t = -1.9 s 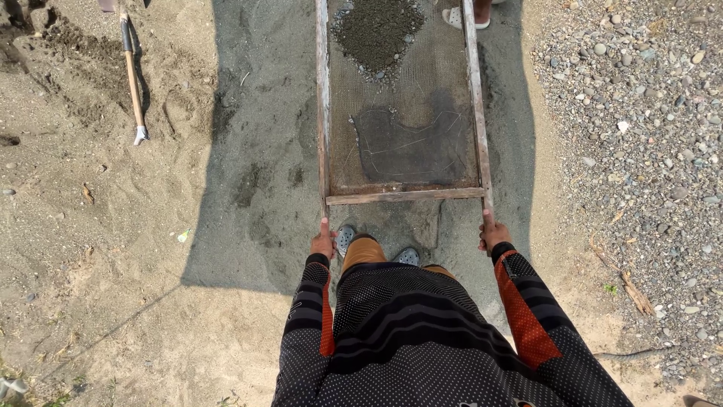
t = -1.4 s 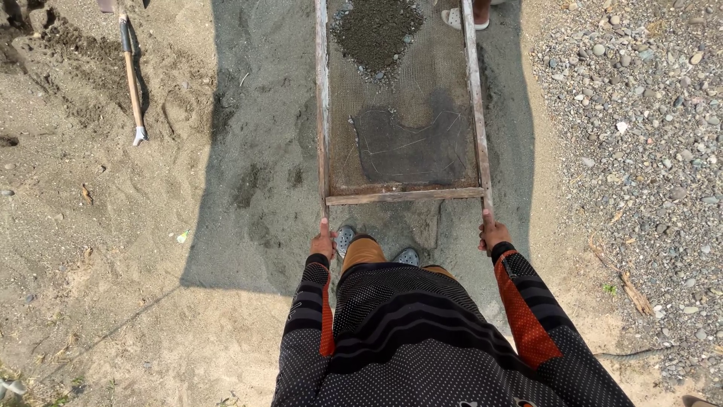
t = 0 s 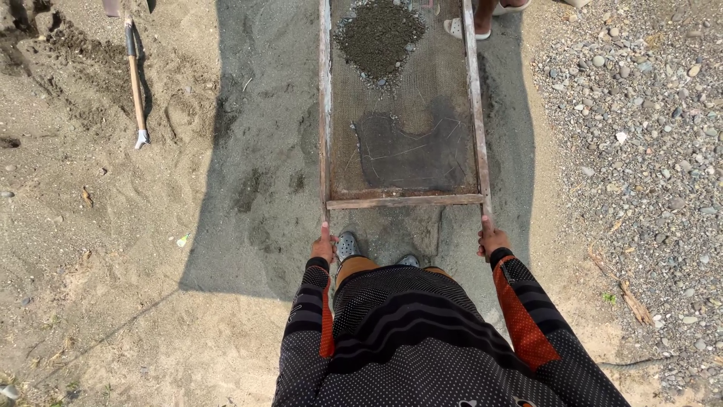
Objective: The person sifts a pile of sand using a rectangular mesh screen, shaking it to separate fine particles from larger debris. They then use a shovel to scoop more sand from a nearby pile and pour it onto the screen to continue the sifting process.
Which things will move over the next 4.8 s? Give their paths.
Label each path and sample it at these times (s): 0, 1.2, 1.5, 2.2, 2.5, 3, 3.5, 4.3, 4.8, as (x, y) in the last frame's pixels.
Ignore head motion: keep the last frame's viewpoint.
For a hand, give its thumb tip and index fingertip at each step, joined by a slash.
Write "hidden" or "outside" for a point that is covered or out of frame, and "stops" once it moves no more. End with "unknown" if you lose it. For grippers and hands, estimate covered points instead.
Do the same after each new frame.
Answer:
wooden-framed mesh sifting screen: (402, 104) (403, 108) (402, 108) (401, 106) (400, 107) (402, 109) (384, 102) (377, 84) (376, 87)
left hand: (326, 226)/(339, 243) (327, 228)/(340, 244) (326, 228)/(339, 245) (325, 227)/(336, 243) (324, 227)/(336, 243) (327, 226)/(338, 243) (306, 219)/(318, 239) (294, 213)/(306, 232) (295, 215)/(308, 233)
right hand: (483, 219)/(478, 239) (483, 221)/(479, 240) (483, 222)/(479, 240) (482, 221)/(477, 240) (482, 221)/(477, 240) (483, 221)/(479, 242) (462, 220)/(458, 240) (447, 219)/(445, 237) (449, 221)/(445, 239)

